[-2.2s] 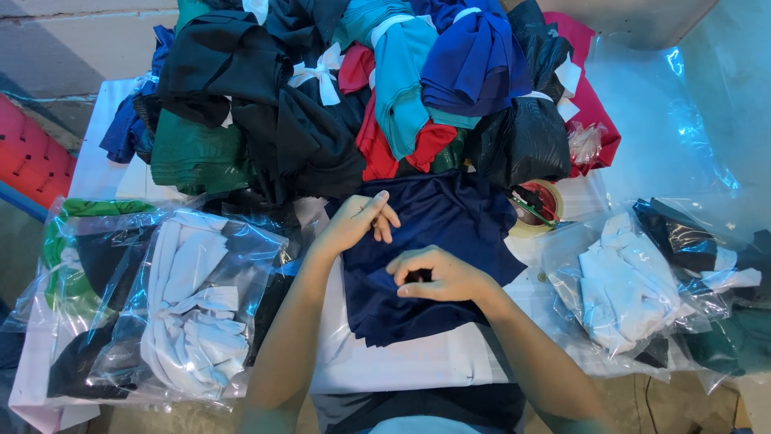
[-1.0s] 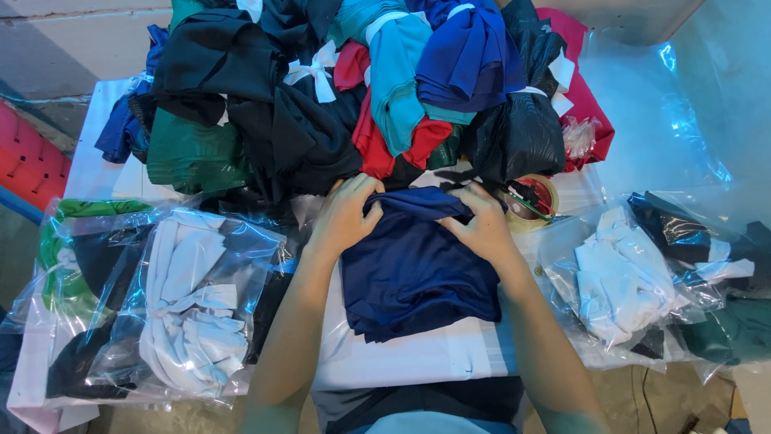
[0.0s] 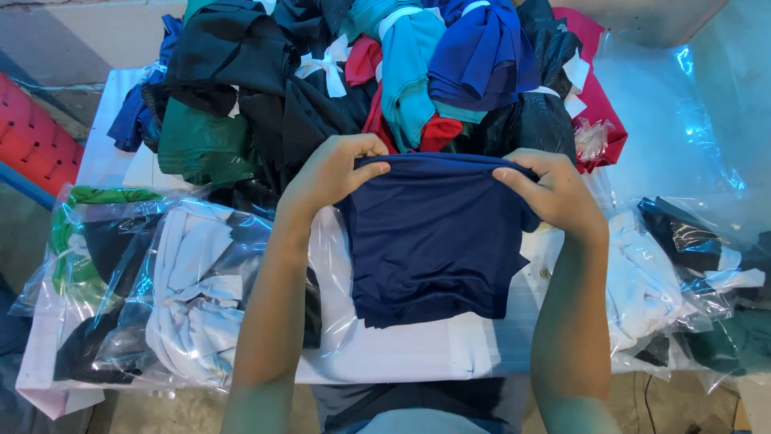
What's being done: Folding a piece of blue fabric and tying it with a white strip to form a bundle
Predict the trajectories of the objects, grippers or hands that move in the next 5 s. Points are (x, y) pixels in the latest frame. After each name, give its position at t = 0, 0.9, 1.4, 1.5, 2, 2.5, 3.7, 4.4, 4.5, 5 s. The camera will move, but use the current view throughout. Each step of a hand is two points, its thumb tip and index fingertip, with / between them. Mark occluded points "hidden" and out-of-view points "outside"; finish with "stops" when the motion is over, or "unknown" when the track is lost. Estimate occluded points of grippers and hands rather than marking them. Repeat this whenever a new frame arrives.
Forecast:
navy blue fabric: (434, 235) (432, 263) (428, 244) (429, 245) (430, 252) (429, 256) (424, 253) (420, 253) stops
left hand: (389, 162)/(392, 162) (374, 181)/(385, 182) (372, 174)/(381, 166) (374, 171)/(381, 162) (406, 205)/(411, 198) (368, 187)/(377, 182) (393, 182)/(380, 180) (395, 201)/(338, 193) (393, 199)/(353, 196) (386, 203)/(360, 181)
right hand: (491, 162)/(487, 177) (499, 169)/(502, 189) (480, 173)/(474, 172) (476, 174)/(474, 166) (476, 177)/(470, 171) (468, 226)/(462, 195) (443, 219)/(448, 209) (441, 213)/(446, 203) (443, 215)/(447, 204) (437, 220)/(440, 209)

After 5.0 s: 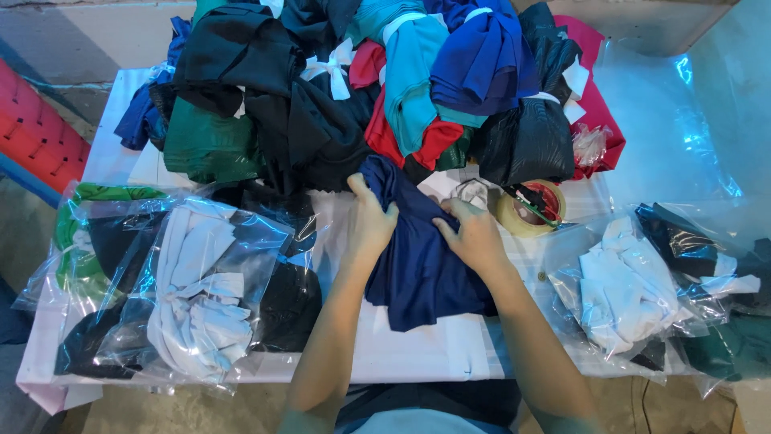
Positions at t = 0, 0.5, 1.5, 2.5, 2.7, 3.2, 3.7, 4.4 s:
navy blue fabric: (418, 248) (431, 253) (435, 236) (413, 212) (402, 214) (417, 234) (427, 231) (420, 246)
left hand: (388, 201)/(363, 179) (436, 208)/(428, 170) (450, 204)/(406, 178) (421, 219)/(414, 191) (404, 195)/(397, 179) (396, 218)/(398, 188) (422, 216)/(398, 170) (431, 219)/(417, 175)
right hand: (437, 219)/(441, 208) (433, 226)/(430, 229) (439, 202)/(436, 189) (426, 219)/(424, 200) (413, 239)/(418, 203) (452, 210)/(439, 214) (442, 223)/(442, 239) (428, 214)/(428, 219)

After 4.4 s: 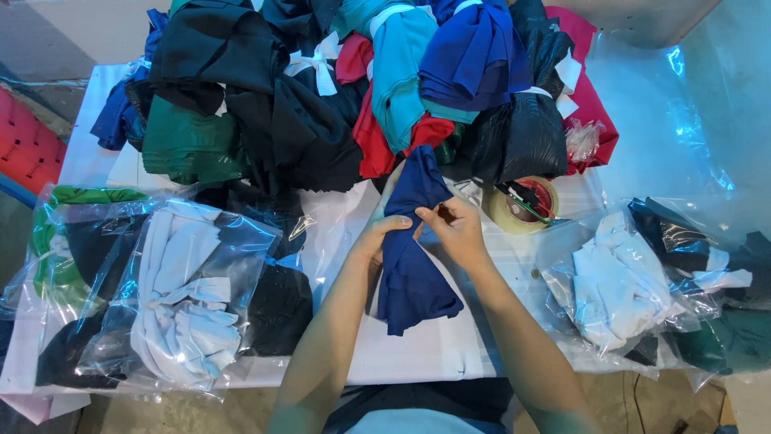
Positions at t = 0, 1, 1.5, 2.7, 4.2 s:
navy blue fabric: (412, 241) (416, 230) (416, 241) (415, 240) (395, 232)
white fabric strip: (466, 190) (466, 190) (466, 190) hidden (438, 210)
left hand: (422, 214)/(408, 168) (420, 200)/(413, 181) (425, 215)/(418, 181) (429, 225)/(418, 213) (410, 209)/(412, 192)
right hand: (419, 208)/(420, 214) (433, 203)/(432, 181) (424, 198)/(417, 195) (452, 180)/(450, 186) (449, 204)/(444, 206)

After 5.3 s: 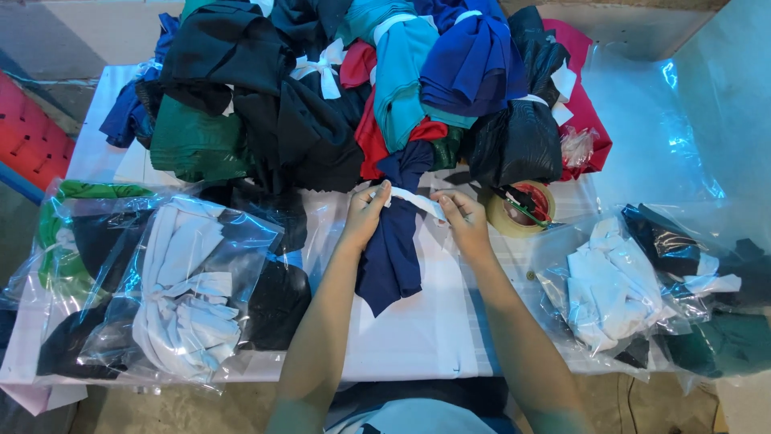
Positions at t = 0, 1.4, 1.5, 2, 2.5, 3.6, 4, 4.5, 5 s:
navy blue fabric: (395, 229) (396, 239) (394, 238) (399, 230) (399, 227) (409, 233) (409, 232) (417, 229) (399, 233)
white fabric strip: (417, 201) (369, 190) (374, 201) (401, 205) (401, 203) (410, 218) (408, 217) (420, 222) (398, 223)
left hand: (389, 177)/(393, 206) (406, 188)/(411, 181) (403, 177)/(405, 184) (406, 165)/(413, 188) (374, 179)/(401, 177) (398, 189)/(395, 157) (382, 180)/(388, 167) (405, 185)/(414, 211) (384, 186)/(378, 194)
right hand: (441, 193)/(430, 195) (377, 192)/(359, 165) (386, 195)/(370, 173) (419, 208)/(423, 194) (424, 204)/(429, 196) (417, 214)/(410, 202) (411, 205)/(406, 193) (426, 204)/(417, 195) (406, 209)/(394, 188)

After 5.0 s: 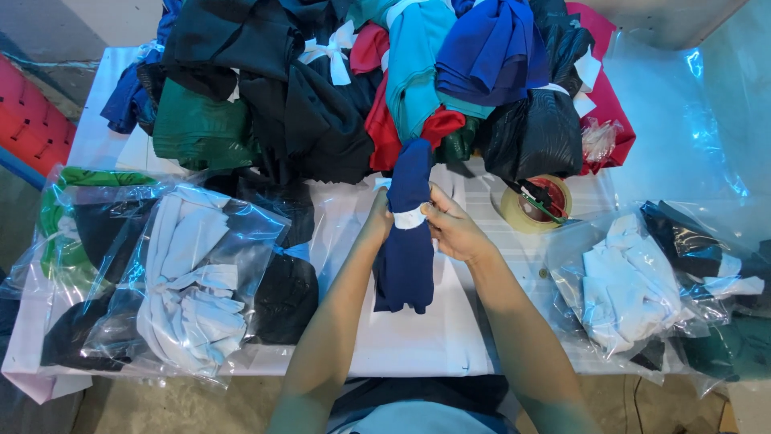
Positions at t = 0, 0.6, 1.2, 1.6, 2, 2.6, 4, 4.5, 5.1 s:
navy blue fabric: (408, 228) (426, 205) (430, 207) (435, 210) (437, 216) (426, 223) (425, 230) stops
white fabric strip: (408, 218) (423, 189) (424, 190) (447, 192) (443, 193) (432, 185) (427, 190) (425, 194) (415, 190)
left hand: (394, 179)/(387, 186) (443, 215)/(423, 157) (427, 203)/(421, 153) (431, 201)/(449, 175) (439, 206)/(444, 177) (416, 184)/(428, 183) (433, 187)/(437, 186) (432, 189)/(438, 187) (418, 182)/(426, 183)
right hand: (418, 204)/(406, 182) (438, 181)/(435, 183) (430, 190)/(438, 180) (441, 187)/(446, 184) (449, 183)/(457, 182) (453, 181)/(433, 170) (446, 181)/(435, 165) (440, 185)/(432, 183) (424, 189)/(427, 198)

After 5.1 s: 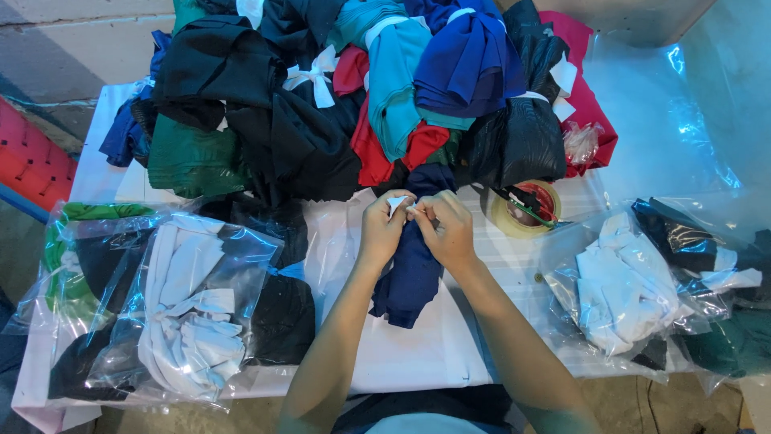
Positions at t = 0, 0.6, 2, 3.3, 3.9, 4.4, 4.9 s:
white fabric strip: (404, 205) (392, 207) (416, 223) (417, 204) (418, 209) (421, 211) (418, 203)
left hand: (406, 196)/(415, 197) (405, 203)/(409, 200) (413, 211)/(424, 203) (427, 200)/(429, 193) (431, 196)/(430, 191) (433, 194)/(431, 191) (423, 196)/(420, 190)
right hand: (412, 204)/(415, 212) (398, 214)/(401, 219) (429, 202)/(413, 186) (434, 202)/(435, 203) (434, 202)/(433, 204) (438, 201)/(437, 201) (423, 205)/(431, 195)

